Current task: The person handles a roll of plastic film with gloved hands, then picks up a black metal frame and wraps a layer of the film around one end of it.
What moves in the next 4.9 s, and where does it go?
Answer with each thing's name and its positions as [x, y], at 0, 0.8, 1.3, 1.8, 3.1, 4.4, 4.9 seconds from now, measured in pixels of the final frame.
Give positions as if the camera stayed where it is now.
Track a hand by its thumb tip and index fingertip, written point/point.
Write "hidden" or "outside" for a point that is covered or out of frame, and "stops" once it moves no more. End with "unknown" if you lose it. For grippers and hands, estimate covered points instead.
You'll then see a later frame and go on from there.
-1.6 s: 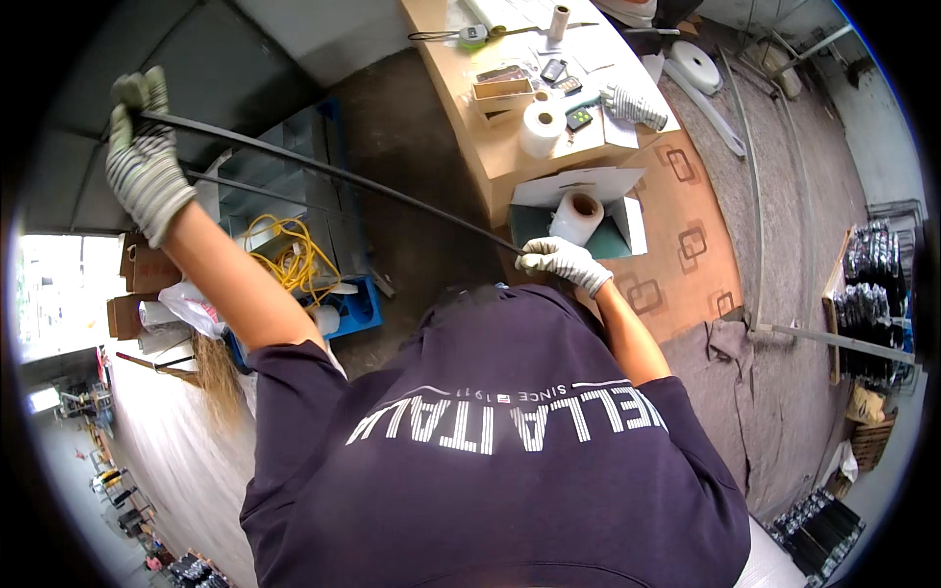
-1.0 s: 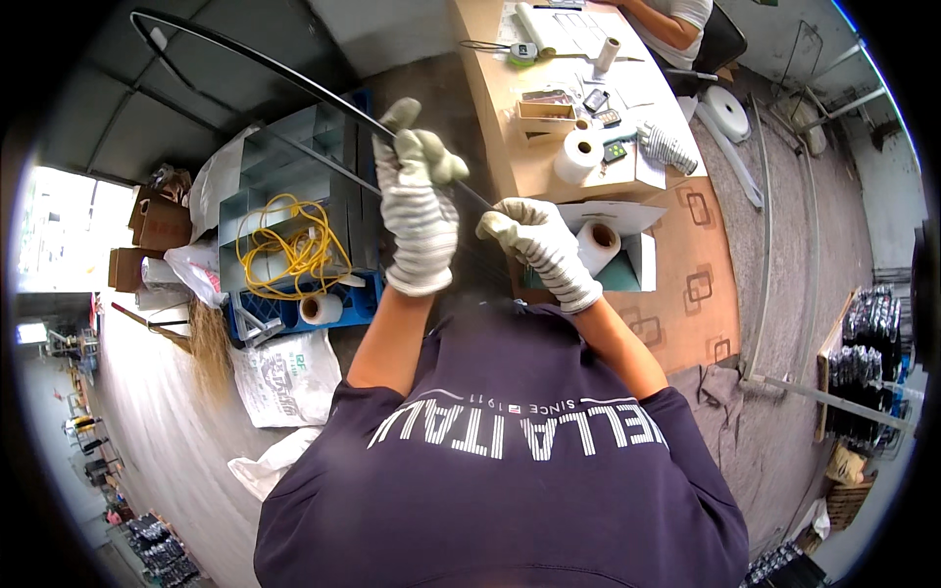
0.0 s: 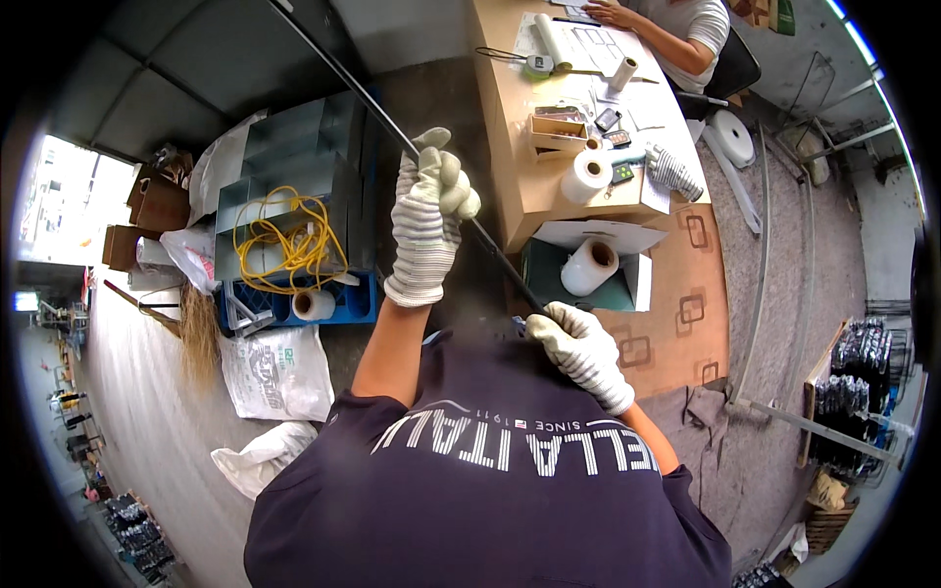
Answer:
black U-shaped metal tube frame: [385, 121] [404, 132] [392, 161] [393, 158] [363, 71] [646, 201] [661, 321]
left hand: [432, 152]/[452, 136] [520, 248]/[514, 216] [487, 210]/[487, 254] [345, 207]/[359, 205] [259, 269]/[304, 256] [551, 282]/[534, 254] [578, 333]/[566, 300]
right hand: [531, 319]/[537, 334] [541, 296]/[546, 306] [534, 305]/[539, 312] [530, 302]/[531, 308] [549, 205]/[530, 216] [573, 199]/[553, 208] [582, 212]/[554, 213]

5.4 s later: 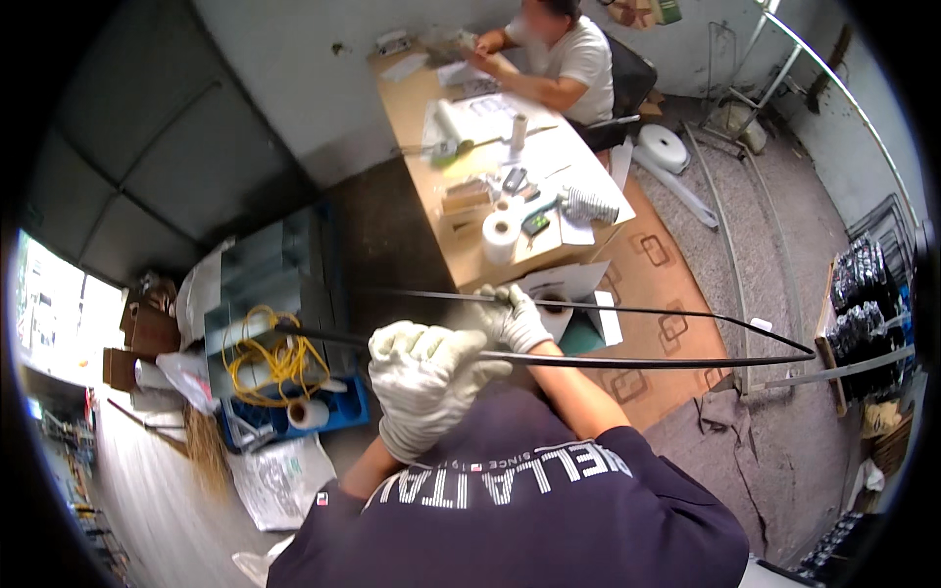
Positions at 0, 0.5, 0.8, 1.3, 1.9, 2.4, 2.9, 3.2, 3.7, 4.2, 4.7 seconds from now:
black U-shaped metal tube frame: [603, 362] [612, 325] [609, 320] [601, 327] [598, 325] [599, 350] [603, 352] [604, 328] [606, 324] [607, 320] [578, 308]
left hand: [501, 366]/[475, 342] [510, 342]/[491, 323] [509, 334]/[490, 318] [511, 337]/[495, 317] [521, 335]/[506, 314] [533, 353]/[520, 328] [539, 353]/[514, 330] [520, 343]/[490, 323] [520, 339]/[489, 323] [518, 332]/[491, 315] [470, 324]/[437, 314]
right hand: [515, 285]/[503, 290] [511, 271]/[502, 277] [504, 271]/[495, 277] [493, 277]/[485, 283] [507, 273]/[497, 279] [508, 273]/[500, 276] [508, 272]/[504, 277] [500, 276]/[501, 285] [499, 281]/[501, 292] [501, 282]/[502, 292] [479, 302]/[484, 312]

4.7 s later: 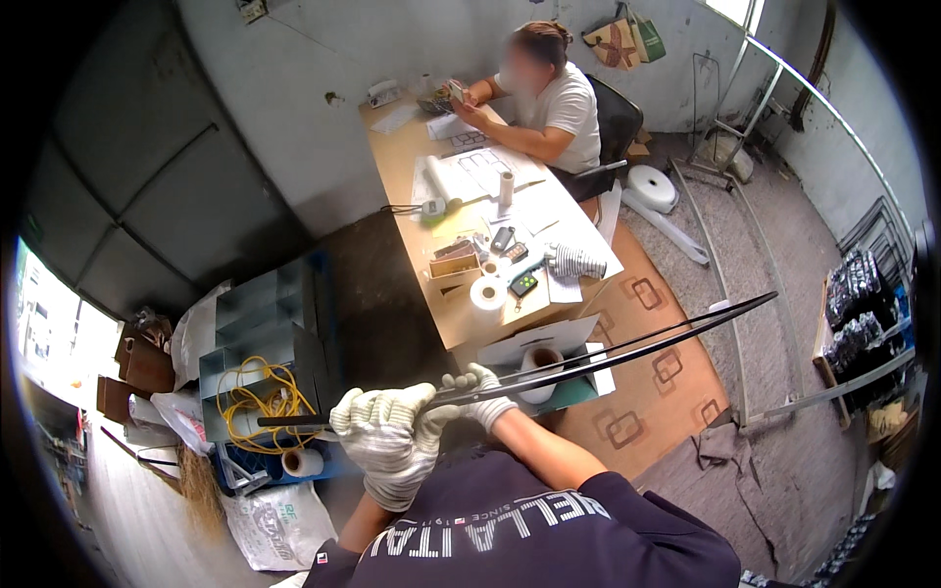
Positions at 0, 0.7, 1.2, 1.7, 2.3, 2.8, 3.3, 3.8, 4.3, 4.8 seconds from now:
black U-shaped metal tube frame: [566, 373] [532, 390] [542, 394] [547, 395] [544, 388] [545, 395] [547, 398] [542, 394] [539, 373] [401, 260]
left hand: [457, 404]/[425, 394] [419, 398]/[406, 380] [420, 406]/[410, 387] [427, 404]/[413, 386] [412, 406]/[406, 387] [440, 411]/[414, 397] [432, 414]/[411, 399] [431, 413]/[404, 400] [413, 402]/[377, 398] [255, 368]/[240, 382]
right hand: [471, 363]/[476, 374] [451, 364]/[459, 380] [453, 361]/[458, 378] [456, 367]/[463, 384] [451, 371]/[459, 386] [453, 376]/[460, 390] [454, 375]/[461, 391] [451, 373]/[459, 388] [449, 367]/[460, 385] [391, 372]/[410, 387]

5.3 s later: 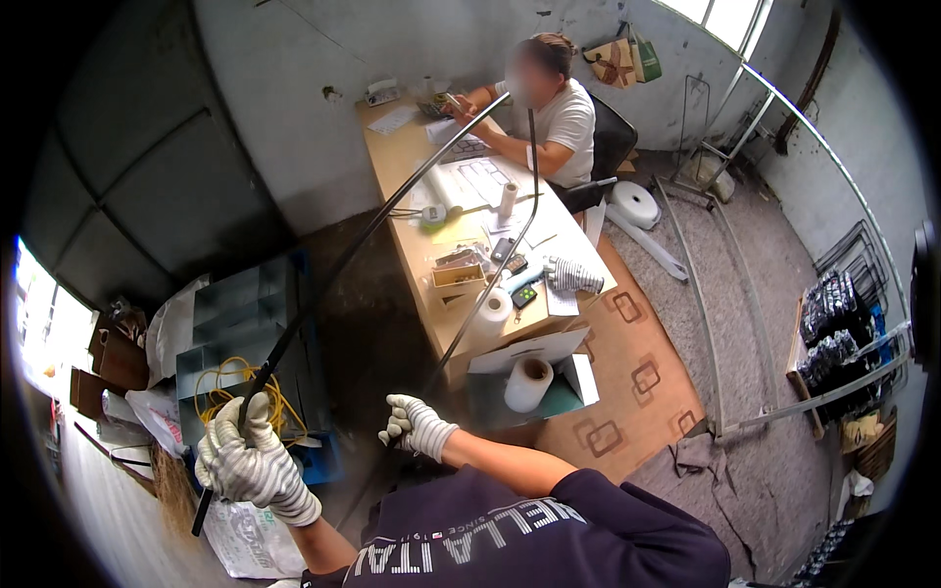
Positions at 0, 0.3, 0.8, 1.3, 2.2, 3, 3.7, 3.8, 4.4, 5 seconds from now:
black U-shaped metal tube frame: [409, 272] [431, 278] [493, 286] [549, 379] [562, 443] [555, 401] [553, 408] stops
left hand: [263, 392]/[242, 406] [285, 395]/[262, 405] [347, 395]/[312, 402] [432, 415]/[388, 411] [448, 454]/[392, 457] [438, 429]/[397, 427] [438, 437]/[392, 436] [435, 438]/[393, 435] unknown
right hand: [389, 393]/[409, 410] [397, 393]/[417, 411] [428, 382]/[445, 406] [458, 378]/[466, 398] stops

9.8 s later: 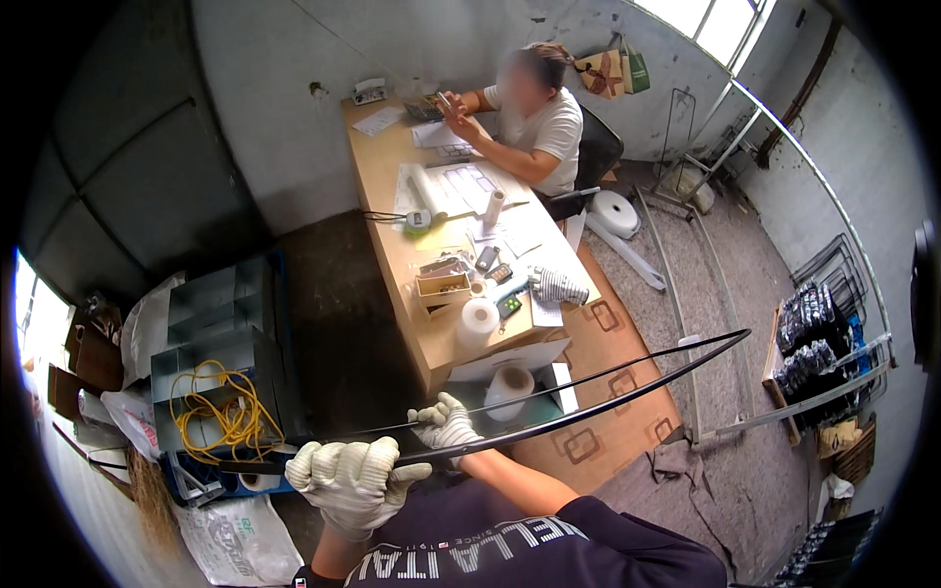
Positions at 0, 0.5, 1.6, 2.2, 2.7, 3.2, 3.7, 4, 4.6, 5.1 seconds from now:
black U-shaped metal tube frame: [544, 426] [549, 439] [554, 431] [537, 311] [509, 304] [492, 320] [490, 324] [537, 315] [566, 372] [597, 401]
left hand: [430, 460]/[389, 456] [441, 475]/[399, 446] [379, 566]/[323, 532] [364, 381]/[323, 388] [372, 386]/[338, 396] [373, 401]/[340, 409] [383, 400]/[348, 411] [394, 398]/[355, 405] [459, 417]/[423, 412] [400, 396]/[373, 427]
right hand: [441, 392]/[450, 414] [447, 380]/[453, 402] [424, 345]/[433, 370] [494, 380]/[499, 404] [710, 508]/[726, 475] outside [610, 421]/[570, 407] [509, 355]/[479, 326] [502, 390]/[477, 392] [598, 376]/[562, 416]

